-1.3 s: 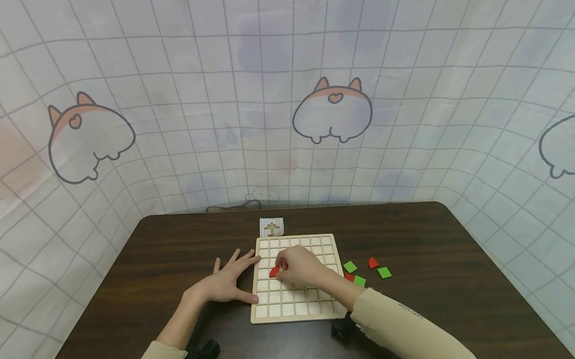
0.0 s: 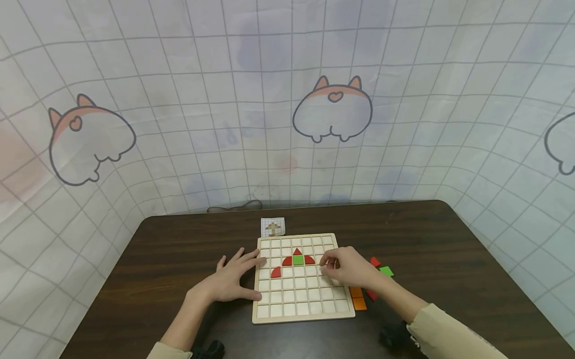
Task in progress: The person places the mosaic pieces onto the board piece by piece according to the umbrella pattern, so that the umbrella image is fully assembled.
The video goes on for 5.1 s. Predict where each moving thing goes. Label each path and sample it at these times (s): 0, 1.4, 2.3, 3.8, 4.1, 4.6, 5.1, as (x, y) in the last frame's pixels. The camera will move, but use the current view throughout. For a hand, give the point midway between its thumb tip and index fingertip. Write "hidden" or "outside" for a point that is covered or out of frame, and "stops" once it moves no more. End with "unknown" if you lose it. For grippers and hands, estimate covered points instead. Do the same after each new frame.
green square tile: hidden (351, 267) (346, 256) (296, 266) (291, 268) stops
right hand: (319, 266) (350, 264) (346, 253) (297, 263) (293, 264) (292, 267) (301, 265)

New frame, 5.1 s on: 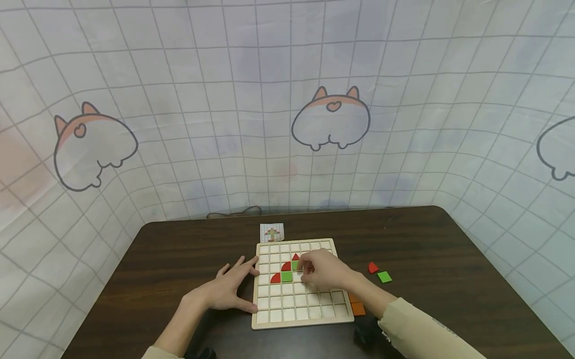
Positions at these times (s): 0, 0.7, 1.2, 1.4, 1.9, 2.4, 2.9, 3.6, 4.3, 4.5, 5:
orange square tile: (354, 298) (354, 298) (354, 298) (354, 298) (354, 298) (354, 295) (353, 291) (353, 292) (344, 283) (337, 283) (317, 275)
right hand: (299, 271) (299, 274) (322, 266) (332, 264) (351, 271) (354, 282) (353, 286) (352, 288) (343, 280) (337, 280) (317, 273)

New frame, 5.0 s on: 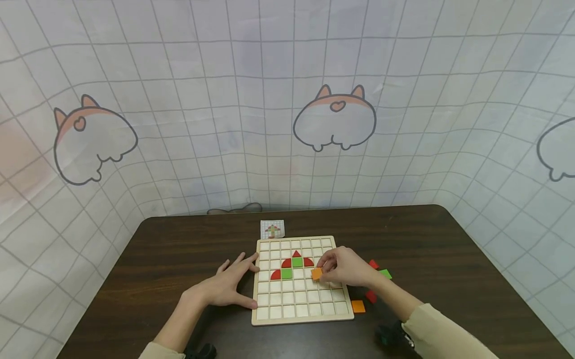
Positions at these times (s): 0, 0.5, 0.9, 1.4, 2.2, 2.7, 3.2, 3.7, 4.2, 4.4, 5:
orange square tile: (317, 273) (303, 272) (299, 272) stops
right hand: (317, 270) (303, 269) (300, 270) (300, 270) (320, 270) (342, 268) (362, 264) (377, 266) (381, 274) stops

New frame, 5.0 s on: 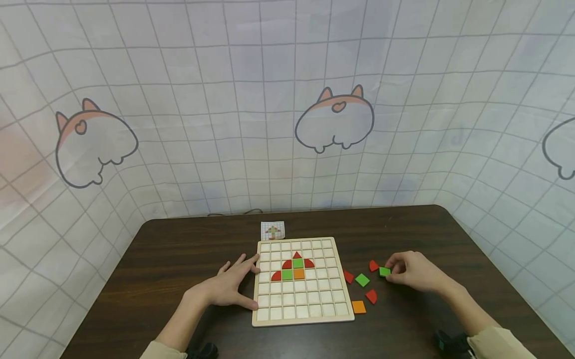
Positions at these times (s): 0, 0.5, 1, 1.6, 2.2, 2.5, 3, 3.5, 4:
green square tile: (385, 271) (373, 268) (355, 271) (330, 273) (315, 272) stops
right hand: (381, 270) (370, 265) (352, 268) (330, 270) (314, 269) (311, 270) (311, 270) (322, 268) (343, 262)

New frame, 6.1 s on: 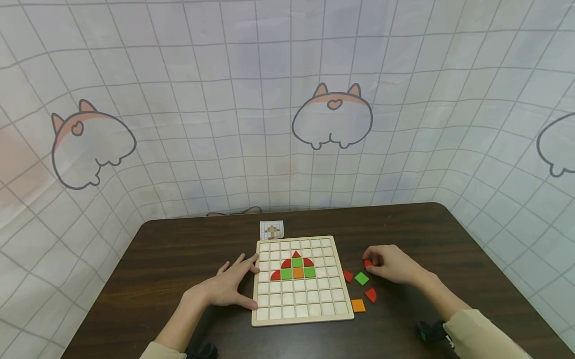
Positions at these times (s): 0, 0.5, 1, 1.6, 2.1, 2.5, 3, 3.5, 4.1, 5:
red quarter-circle tile: (367, 262) (369, 260) (357, 260) (336, 264) (323, 268) stops
right hand: (361, 261) (362, 259) (352, 258) (331, 263) (318, 266) (315, 267) (317, 267) (331, 259) (352, 261) (358, 274)

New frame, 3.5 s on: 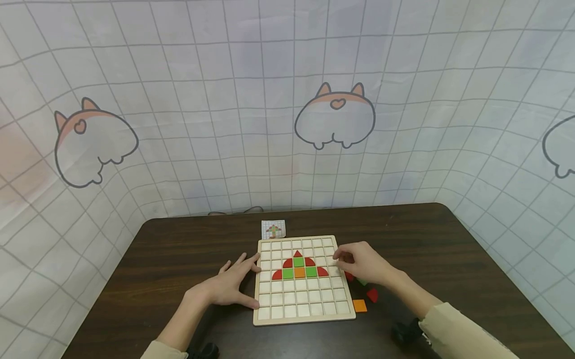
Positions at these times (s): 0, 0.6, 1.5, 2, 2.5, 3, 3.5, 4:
green square tile: (363, 280) (363, 280) (362, 277) (360, 270) (346, 269) (328, 275) (311, 280) (303, 281)
right hand: (333, 260) (354, 261) (360, 274) (357, 269) (344, 267) (327, 271) (311, 277) (303, 277)

